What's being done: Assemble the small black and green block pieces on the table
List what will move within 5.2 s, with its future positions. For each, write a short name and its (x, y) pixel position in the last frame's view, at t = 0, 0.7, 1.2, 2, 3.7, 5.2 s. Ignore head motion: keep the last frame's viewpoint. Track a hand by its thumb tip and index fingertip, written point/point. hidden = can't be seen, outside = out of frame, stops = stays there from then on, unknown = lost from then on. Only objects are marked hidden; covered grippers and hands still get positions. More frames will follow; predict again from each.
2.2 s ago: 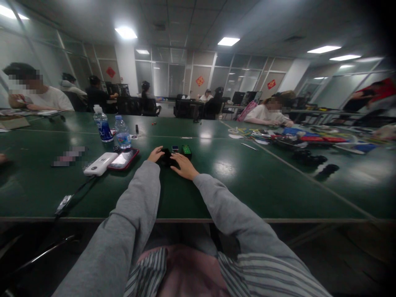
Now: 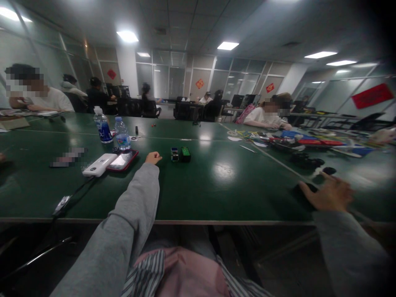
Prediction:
black plastic case: (306, 196) (314, 199) (314, 199) (314, 199) (314, 199) (286, 195)
green circuit board module: (175, 154) (173, 154) (172, 156) (171, 157) (332, 189) (292, 188)
right hand: (299, 181)/(315, 164) (171, 160)/(172, 153) (176, 159)/(176, 156) (176, 157)/(176, 154) (325, 190)/(333, 182) (286, 189)/(294, 185)

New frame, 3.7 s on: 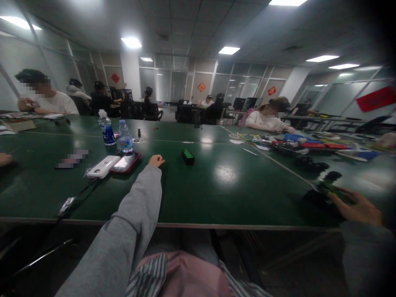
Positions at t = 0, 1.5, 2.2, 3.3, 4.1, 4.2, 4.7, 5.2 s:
black plastic case: (322, 205) (290, 199) (171, 163) stops
green circuit board module: (337, 194) (296, 192) (171, 157) stops
left hand: (164, 161)/(160, 162) (165, 161)/(160, 162) (171, 158)/(167, 155) (174, 163)/(174, 157) stops
right hand: (330, 195)/(338, 187) (290, 193)/(299, 189) (173, 164)/(177, 156) (184, 164)/(184, 159) (183, 165)/(184, 157) stops

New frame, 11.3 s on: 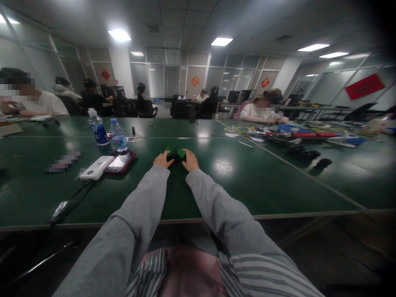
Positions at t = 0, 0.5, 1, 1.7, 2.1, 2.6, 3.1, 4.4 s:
black plastic case: (179, 158) (179, 155) (181, 153) (182, 150) (191, 143) (194, 150) stops
left hand: (174, 160)/(169, 153) (174, 160)/(170, 153) (174, 160)/(169, 153) (174, 160)/(170, 153) (174, 160)/(169, 152) (174, 160)/(169, 153) (164, 158)/(162, 151) (167, 159)/(159, 150)
right hand: (184, 161)/(183, 150) (179, 162)/(180, 151) (183, 159)/(184, 150) (184, 159)/(183, 150) (192, 151)/(193, 142) (195, 156)/(199, 150) stops

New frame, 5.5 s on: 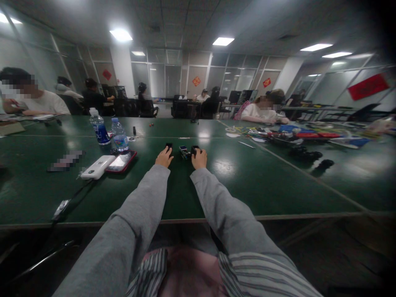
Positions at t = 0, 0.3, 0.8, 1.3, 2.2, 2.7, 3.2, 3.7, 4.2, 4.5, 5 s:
black plastic case: (169, 148) (162, 139) (156, 151) (155, 152) (155, 151) (160, 152) (165, 152) (164, 151) (164, 150) (164, 150) (163, 153)
left hand: (172, 157)/(172, 148) (166, 150)/(165, 141) (162, 155)/(164, 152) (172, 159)/(172, 155) (169, 152)/(169, 149) (163, 156)/(164, 150) (166, 157)/(167, 151) (169, 161)/(170, 152) (172, 159)/(172, 151) (171, 158)/(171, 151) (157, 153)/(159, 147)
right hand: (194, 155)/(197, 149) (195, 155)/(197, 149) (188, 155)/(186, 152) (182, 158)/(182, 153) (185, 155)/(184, 148) (192, 156)/(192, 150) (188, 157)/(188, 151) (186, 155)/(184, 150) (184, 158)/(184, 152) (185, 159)/(184, 151) (188, 154)/(188, 147)

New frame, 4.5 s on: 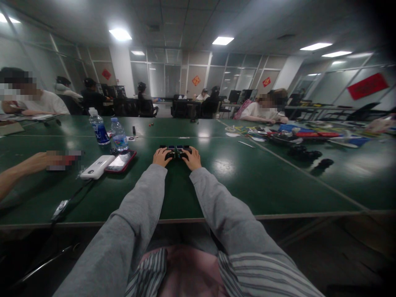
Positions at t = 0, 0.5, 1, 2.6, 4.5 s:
black plastic case: (187, 149) (187, 151) (188, 151) (189, 151) (321, 192)
left hand: (171, 158)/(171, 151) (156, 152)/(159, 147) (158, 155)/(164, 150) (157, 155)/(162, 150) (157, 156)/(161, 150)
right hand: (184, 158)/(183, 150) (188, 154)/(188, 146) (187, 154)/(187, 150) (193, 152)/(194, 149) unknown

